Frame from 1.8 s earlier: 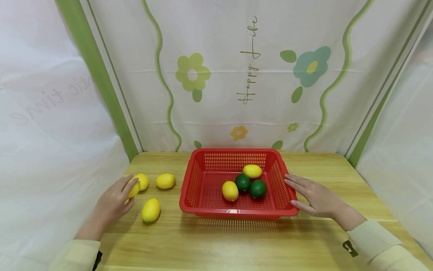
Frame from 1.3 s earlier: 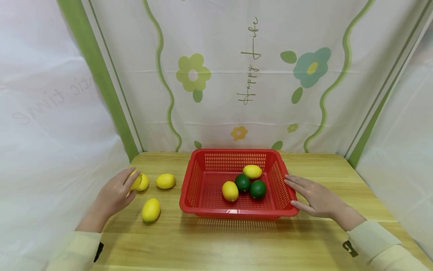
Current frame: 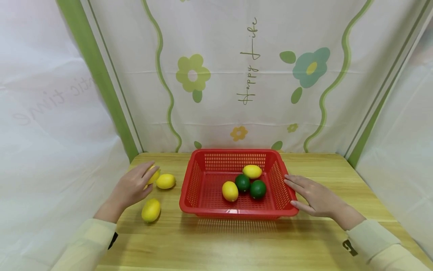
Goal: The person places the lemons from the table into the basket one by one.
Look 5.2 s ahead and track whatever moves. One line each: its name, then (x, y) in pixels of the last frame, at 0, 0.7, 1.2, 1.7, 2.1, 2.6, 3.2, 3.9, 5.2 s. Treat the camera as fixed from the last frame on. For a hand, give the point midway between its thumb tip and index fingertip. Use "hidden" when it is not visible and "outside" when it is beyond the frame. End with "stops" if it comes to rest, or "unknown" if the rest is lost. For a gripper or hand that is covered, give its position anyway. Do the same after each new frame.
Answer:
yellow lemon: (152, 175) (167, 170) (182, 169) (194, 167) (200, 166) (209, 167) (216, 169) (217, 172) (209, 185)
left hand: (153, 175) (168, 172) (183, 169) (196, 168) (203, 167) (212, 170) (219, 173) (220, 174) (216, 173)

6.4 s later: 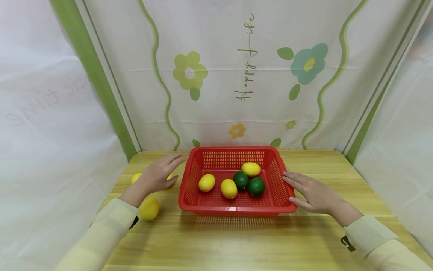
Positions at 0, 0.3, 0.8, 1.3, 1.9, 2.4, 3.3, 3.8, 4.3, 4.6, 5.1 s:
yellow lemon: (150, 209) (150, 209) (150, 209) (150, 209) (150, 209) (154, 209) (154, 209) (154, 208) (154, 202) (153, 198) (154, 191)
left hand: (181, 168) (173, 174) (162, 189) (159, 199) (159, 208) (158, 210) (157, 210) (157, 208) (157, 202) (156, 198) (156, 190)

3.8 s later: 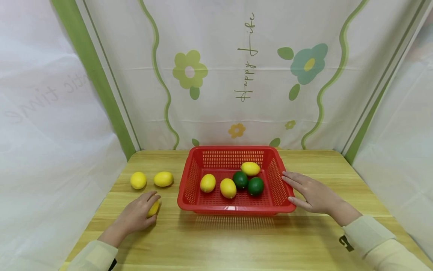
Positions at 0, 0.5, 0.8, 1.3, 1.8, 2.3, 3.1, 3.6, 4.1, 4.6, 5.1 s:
yellow lemon: (153, 207) (153, 201) (152, 197) (153, 190) (154, 183) (156, 177) (167, 168) (181, 163) (194, 160) (202, 160) (209, 162)
left hand: (156, 207) (156, 201) (155, 197) (155, 189) (157, 183) (160, 177) (172, 168) (187, 164) (199, 161) (208, 161) (214, 163)

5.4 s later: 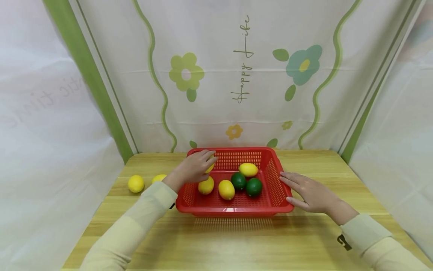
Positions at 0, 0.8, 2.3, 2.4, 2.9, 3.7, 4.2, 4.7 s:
yellow lemon: (209, 166) (210, 167) (205, 175) stops
left hand: (214, 166) (215, 168) (211, 169) (210, 169) (201, 163) (179, 159) (171, 166) (167, 173)

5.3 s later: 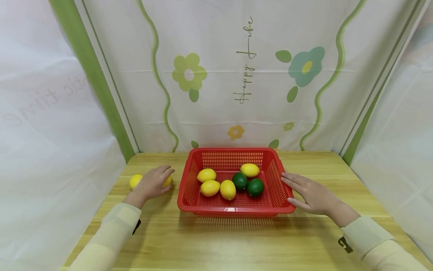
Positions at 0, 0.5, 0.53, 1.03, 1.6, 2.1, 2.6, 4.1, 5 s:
yellow lemon: (166, 181) (166, 181) (166, 181) (167, 181) (167, 181) (167, 181) (167, 181) (165, 175) (163, 169)
left hand: (171, 179) (171, 180) (171, 180) (171, 181) (170, 182) (169, 183) (169, 183) (165, 174) (162, 168)

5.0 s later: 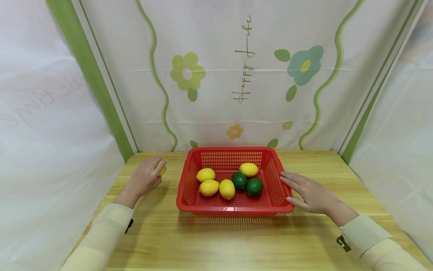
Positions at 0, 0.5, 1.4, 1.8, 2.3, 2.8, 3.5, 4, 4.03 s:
yellow lemon: (161, 169) (164, 165) (175, 163) (183, 165) (193, 168) (202, 171) (214, 176) (217, 181) (217, 181)
left hand: (160, 168) (163, 164) (176, 164) (185, 166) (195, 170) (205, 173) (217, 179) (220, 184) (220, 184)

